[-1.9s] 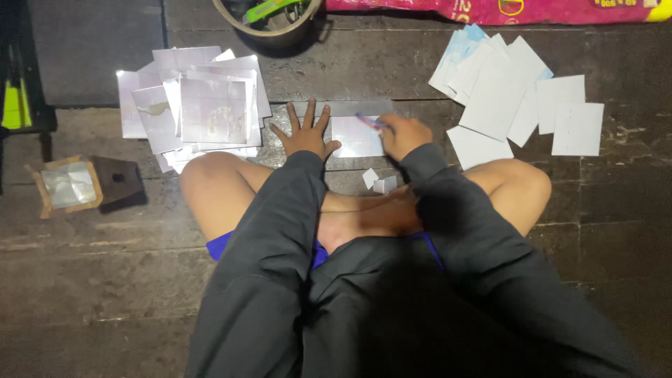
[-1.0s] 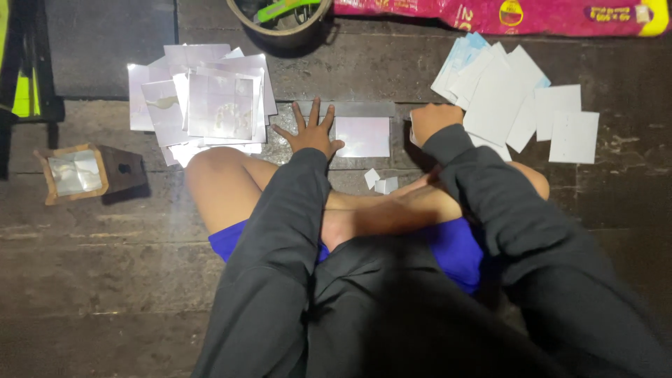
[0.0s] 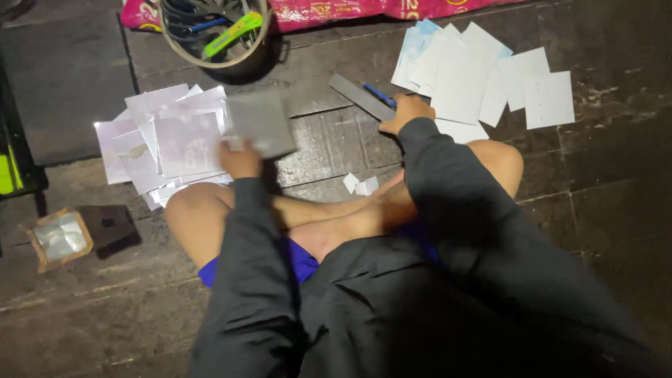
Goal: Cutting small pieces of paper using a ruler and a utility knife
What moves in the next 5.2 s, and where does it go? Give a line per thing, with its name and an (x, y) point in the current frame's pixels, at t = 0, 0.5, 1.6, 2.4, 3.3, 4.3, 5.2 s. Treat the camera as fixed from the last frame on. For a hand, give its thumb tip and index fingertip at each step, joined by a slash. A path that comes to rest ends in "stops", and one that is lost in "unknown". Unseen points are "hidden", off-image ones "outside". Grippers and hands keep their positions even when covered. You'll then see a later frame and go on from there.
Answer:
metal ruler: (370, 103) (363, 110) (363, 110) (353, 108) (332, 109) (293, 133) (294, 131)
blue utility knife: (383, 98) (424, 92) (611, 65) (369, 102) (356, 111) (311, 117) (319, 140)
silvery square paper sheet: (258, 125) (149, 152) (140, 152) stops
silvery square paper sheet: hidden hidden (560, 83) (317, 146) stops
dark reflective square sheet: hidden hidden (493, 82) (480, 103) stops
left hand: (247, 138)/(223, 137) (165, 157)/(137, 146) (299, 150)/(289, 134) (303, 159)/(290, 145) (297, 155)/(287, 147) (299, 150)/(282, 134) (299, 154)/(284, 132)
right hand: (380, 124)/(395, 107) (433, 116)/(441, 115) (582, 73)/(587, 86) (357, 125)/(378, 107) (357, 132)/(364, 121) (319, 137)/(321, 113) (327, 142)/(324, 138)

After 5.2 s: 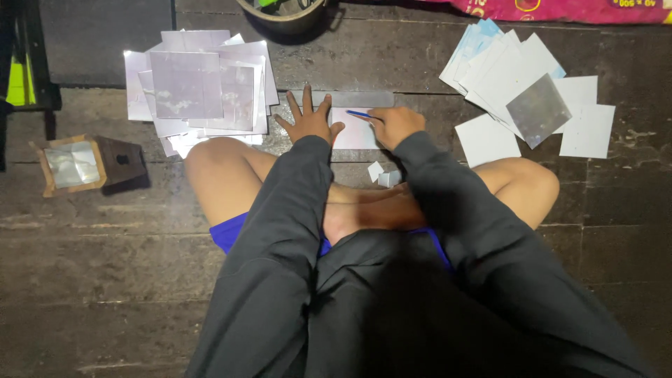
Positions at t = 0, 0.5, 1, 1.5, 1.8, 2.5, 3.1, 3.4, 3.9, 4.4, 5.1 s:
metal ruler: (340, 100) (336, 100) (339, 100) (403, 93) (410, 61) (404, 50) (362, 110) (352, 108) (347, 101) (344, 102) (331, 99)
blue utility knife: (366, 116) (367, 109) (363, 93) (412, 86) (427, 65) (416, 62) (367, 105) (358, 102) (386, 82) (377, 93) (369, 94)
silvery square paper sheet: (355, 122) (355, 122) (361, 123) (352, 120) (351, 118) (338, 123) (344, 121) (349, 120) (354, 124) stops
left hand: (340, 125)/(329, 99) (339, 124)/(328, 97) (347, 132)/(325, 112) (344, 136)/(317, 104) (318, 128)/(316, 129) (332, 142)/(326, 145) (348, 140)/(333, 154) (340, 139)/(325, 153) (340, 150)/(329, 152) (353, 151)/(328, 131) (355, 139)/(326, 105)
right hand: (376, 119)/(371, 114) (376, 117)/(379, 116) (361, 116)/(371, 86) (412, 114)/(427, 96) (421, 93)/(431, 86) (408, 93)/(417, 86) (375, 122)/(380, 105) (368, 114)/(367, 100) (375, 113)/(396, 86) (383, 113)/(389, 92) (374, 111)/(379, 93)

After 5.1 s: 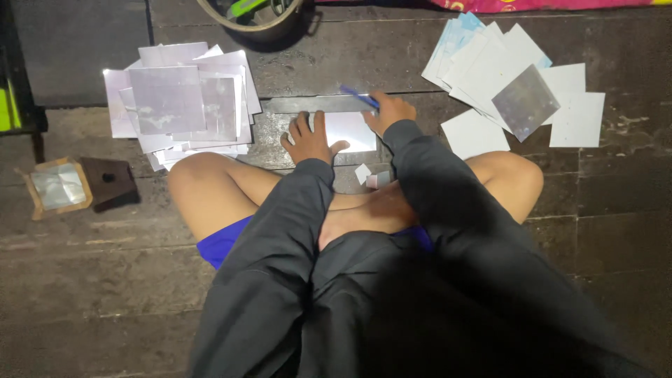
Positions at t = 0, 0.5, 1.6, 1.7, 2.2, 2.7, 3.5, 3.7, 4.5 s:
metal ruler: (323, 105) (327, 103) (327, 105) (325, 104) (326, 106) (401, 94) (370, 90) (381, 88) (391, 83)
blue utility knife: (362, 98) (394, 82) (338, 115) (354, 114) (355, 100) (412, 100) (379, 82) (390, 81) (401, 81)
silvery square paper sheet: (349, 127) (347, 126) (346, 126) (346, 126) (352, 126) (352, 125) (357, 118) (358, 121) (340, 138)
left hand: (349, 144)/(319, 112) (332, 134)/(320, 103) (335, 135)/(324, 103) (334, 135)/(324, 104) (338, 135)/(319, 107) (349, 141)/(320, 128) (354, 120)/(325, 112) (342, 116)/(331, 117) (324, 152)/(317, 142)
right hand: (367, 115)/(373, 96) (389, 97)/(396, 90) (349, 120)/(350, 115) (366, 122)/(367, 116) (360, 118)/(362, 93) (418, 124)/(434, 104) (364, 106)/(373, 110) (378, 102)/(384, 109) (391, 103)/(395, 107)

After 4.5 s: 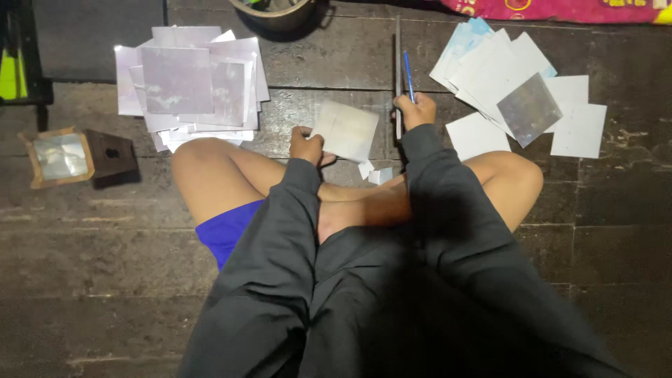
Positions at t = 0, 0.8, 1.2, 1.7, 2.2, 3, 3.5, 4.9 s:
metal ruler: (399, 79) (330, 107) (326, 98) (330, 96) (330, 92) (327, 92) (327, 95) (378, 98)
blue utility knife: (410, 78) (342, 103) (363, 85) (375, 89) (383, 84) (362, 110) (340, 107) (392, 104)
silvery square paper sheet: (345, 130) (347, 118) stops
left hand: (330, 143)/(322, 133) (327, 133)/(320, 132) (333, 133)/(311, 123) (337, 130)/(313, 89) (336, 127)/(314, 86) (330, 117)/(312, 86) (331, 118)/(311, 85) (350, 136)/(313, 102)
right hand: (398, 98)/(402, 103) (349, 124)/(355, 105) (358, 107)/(377, 79) (374, 107)/(380, 89) (377, 105)/(392, 88) (369, 119)/(374, 116) (347, 114)/(345, 108) (401, 128)/(415, 108)

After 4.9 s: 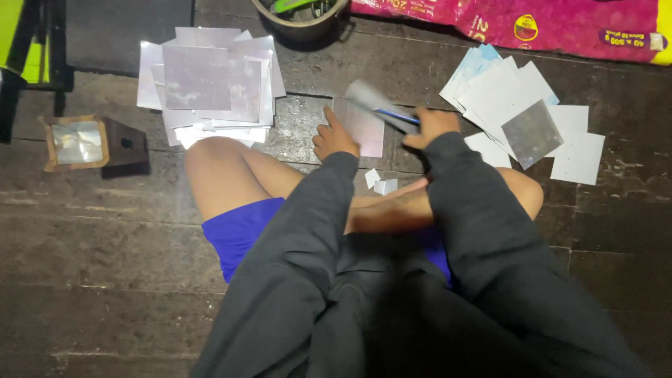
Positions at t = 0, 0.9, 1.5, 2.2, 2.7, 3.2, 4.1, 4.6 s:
metal ruler: (386, 110) (386, 90) (345, 112) (351, 106) (354, 108) (353, 109) (366, 124) (435, 130)
blue utility knife: (399, 117) (403, 106) (362, 115) (425, 70) (373, 120) (358, 117) (379, 117) (453, 123)
silvery square paper sheet: (358, 128) (362, 127) (364, 130) (367, 125) (367, 126) (366, 129) (365, 138) (331, 108)
left hand: (356, 145)/(324, 110) (356, 146)/(354, 152) (353, 145)/(351, 149) (349, 128)/(348, 100) (352, 133)/(350, 104) (351, 135)/(351, 104) (374, 157)/(341, 123) (321, 118)/(299, 113)
right hand: (407, 139)/(420, 121) (402, 127)/(415, 114) (372, 121)/(373, 112) (425, 87)/(429, 83) (380, 126)/(380, 128) (365, 122)/(368, 120) (385, 144)/(401, 128) (450, 142)/(466, 137)

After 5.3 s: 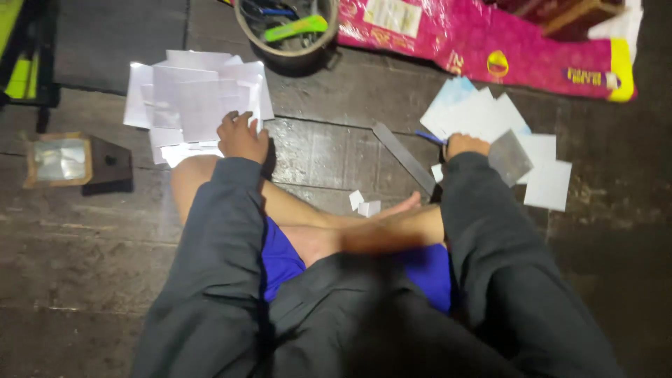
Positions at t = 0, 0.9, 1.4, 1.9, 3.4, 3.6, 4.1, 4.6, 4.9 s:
metal ruler: (404, 158) (404, 158) (400, 152) (396, 145) (353, 144) (341, 139) (335, 136) stops
blue utility knife: (433, 138) (471, 126) (443, 122) (405, 144) (395, 136) (381, 135) (379, 130) (377, 144) (367, 155)
silvery square paper sheet: hidden (497, 128) (385, 133) (344, 159) (356, 153) stops
dark reflective square sheet: (508, 158) (526, 149) (507, 159) stops
left hand: (264, 133)/(252, 117) (265, 131)/(255, 117) (331, 132)/(333, 130) (333, 145)/(326, 119) (359, 161)/(323, 136) (359, 159)/(327, 128) (352, 182)/(336, 154) (353, 177)/(331, 146) (346, 166)/(330, 133)
right hand: (449, 146)/(458, 145) (486, 136)/(484, 133) (419, 132)/(422, 144) (399, 167)/(420, 151) (386, 159)/(406, 146) (379, 159)/(389, 143) (374, 151)/(389, 139) (367, 169)/(393, 148) (373, 177)/(383, 156)

